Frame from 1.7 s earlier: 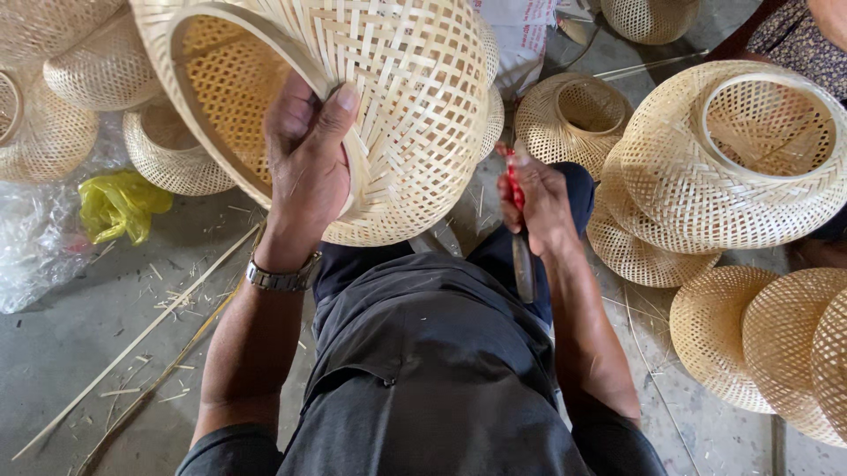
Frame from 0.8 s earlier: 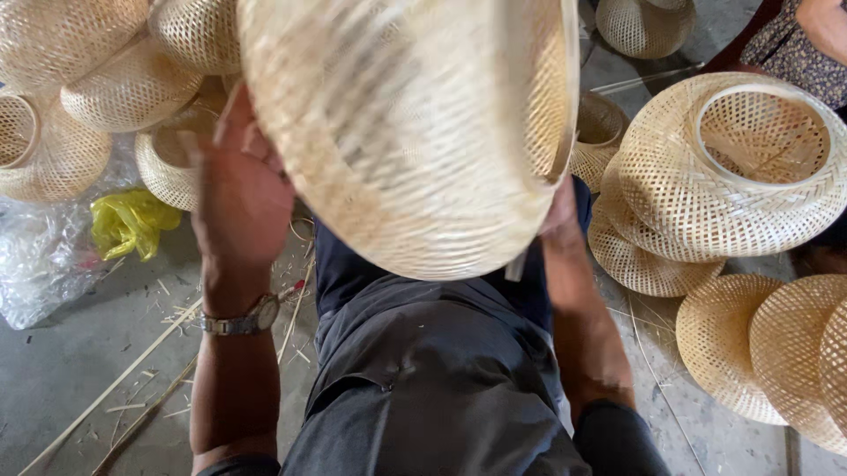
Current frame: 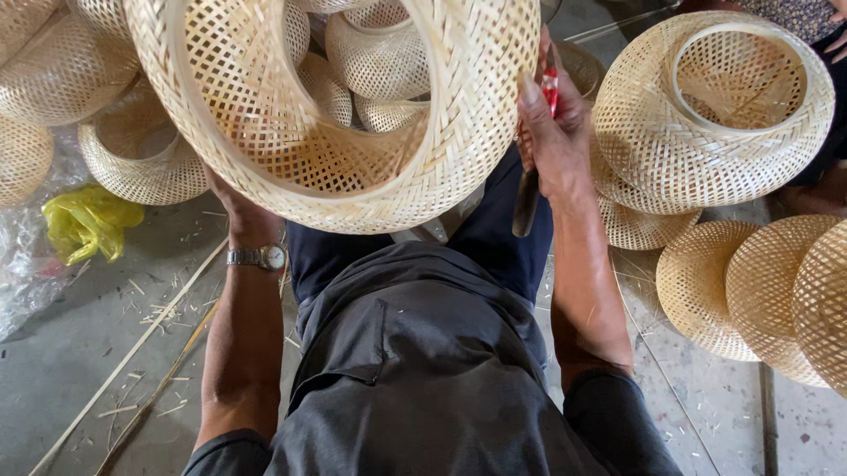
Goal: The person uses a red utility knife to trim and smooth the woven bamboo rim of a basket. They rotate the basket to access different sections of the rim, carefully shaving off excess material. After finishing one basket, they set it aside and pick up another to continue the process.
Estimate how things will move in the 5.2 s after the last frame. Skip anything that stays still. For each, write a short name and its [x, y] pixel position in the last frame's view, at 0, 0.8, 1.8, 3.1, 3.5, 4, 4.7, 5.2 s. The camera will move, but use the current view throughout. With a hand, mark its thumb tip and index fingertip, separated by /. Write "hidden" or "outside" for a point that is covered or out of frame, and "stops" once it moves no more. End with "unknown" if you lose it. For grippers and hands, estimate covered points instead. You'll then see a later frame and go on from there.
round woven bamboo basket: [337, 79] [319, 83] [381, 103] [388, 89] [384, 142] [435, 181] outside outside
red utility knife with long handle: [536, 152] [525, 172] [500, 241] [471, 246] [433, 293] [436, 320] [516, 120] [451, 280]
left hand: [202, 150]/[213, 118] [188, 151]/[213, 117] [204, 116]/[227, 71] [290, 60]/[284, 21] [337, 119]/[298, 74] [419, 151]/[387, 112] [407, 300]/[391, 264] [386, 268]/[369, 236]
right hand: [525, 92]/[527, 60] [509, 125]/[520, 77] [545, 165]/[513, 172] [507, 165]/[482, 191] [465, 216]/[426, 228] [481, 258]/[445, 261] [541, 34]/[525, 43] [440, 232]/[439, 234]

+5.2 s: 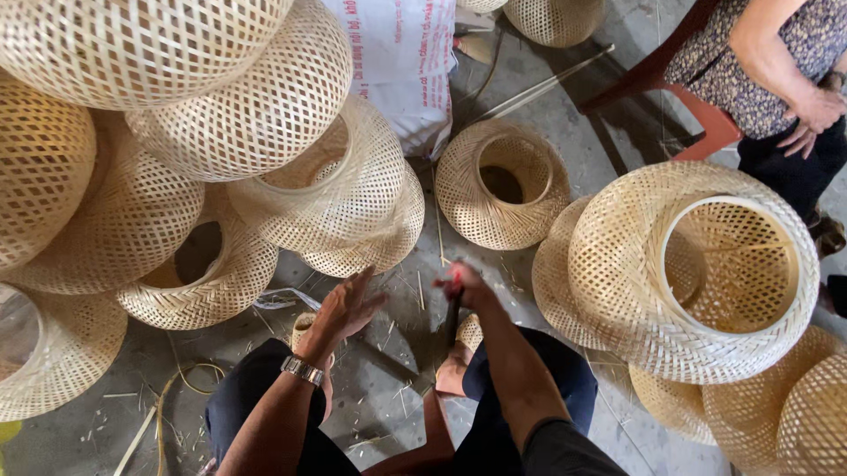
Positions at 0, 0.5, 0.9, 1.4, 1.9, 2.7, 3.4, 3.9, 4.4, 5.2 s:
round woven bamboo basket: [502, 184] [502, 184] [502, 184] [502, 184] [471, 132] [428, 104] [383, 67] [373, 67] [359, 73] [350, 89]
red utility knife with long handle: [453, 307] [476, 209] [506, 205] [511, 199] [492, 214] [495, 213] [499, 211] [494, 201] [493, 197] [528, 181]
left hand: [387, 296]/[372, 262] [385, 305]/[375, 267] [397, 333]/[386, 293] [404, 337]/[393, 295] [391, 317]/[381, 283] [386, 146]/[398, 145] [343, 45]/[362, 40] [402, 88]/[408, 71] [433, 131]/[398, 69] [437, 154]/[403, 77]
right hand: [442, 257]/[441, 260] [457, 205]/[476, 184] [486, 213]/[516, 174] [487, 208]/[510, 190] [464, 186]/[473, 195] [394, 282]/[406, 257] [476, 188]/[495, 152] [466, 186]/[500, 138] [458, 187]/[492, 132] [505, 175]/[517, 133]

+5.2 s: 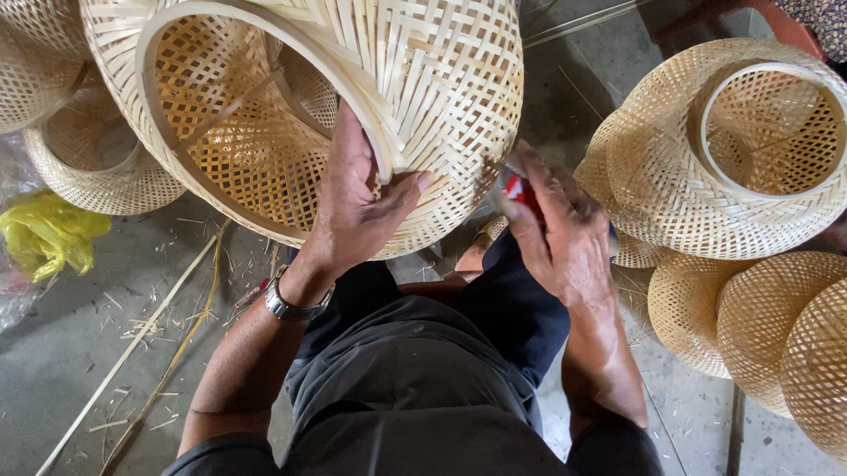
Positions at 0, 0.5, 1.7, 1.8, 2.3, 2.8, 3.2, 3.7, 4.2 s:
round woven bamboo basket: [304, 108] [296, 111] [288, 108] [289, 106] [291, 104] [286, 105] [298, 110] [299, 110] [319, 110]
red utility knife with long handle: [536, 205] [540, 203] [577, 223] [556, 222] [529, 219] [557, 176] [552, 209] [565, 206] [557, 189]
left hand: [426, 175]/[378, 84] [427, 179]/[369, 86] [430, 175]/[384, 84] [425, 175]/[383, 88] [427, 175]/[378, 85] [406, 177]/[346, 77] [415, 183]/[366, 91] [416, 182]/[363, 84] [418, 185]/[384, 87]
right hand: [509, 197]/[525, 143] [477, 209]/[507, 126] [493, 195]/[458, 148] [487, 200]/[444, 162] [462, 215]/[443, 170] [523, 158]/[554, 108] [484, 204]/[515, 123] [479, 195]/[457, 151] [491, 189]/[463, 164]

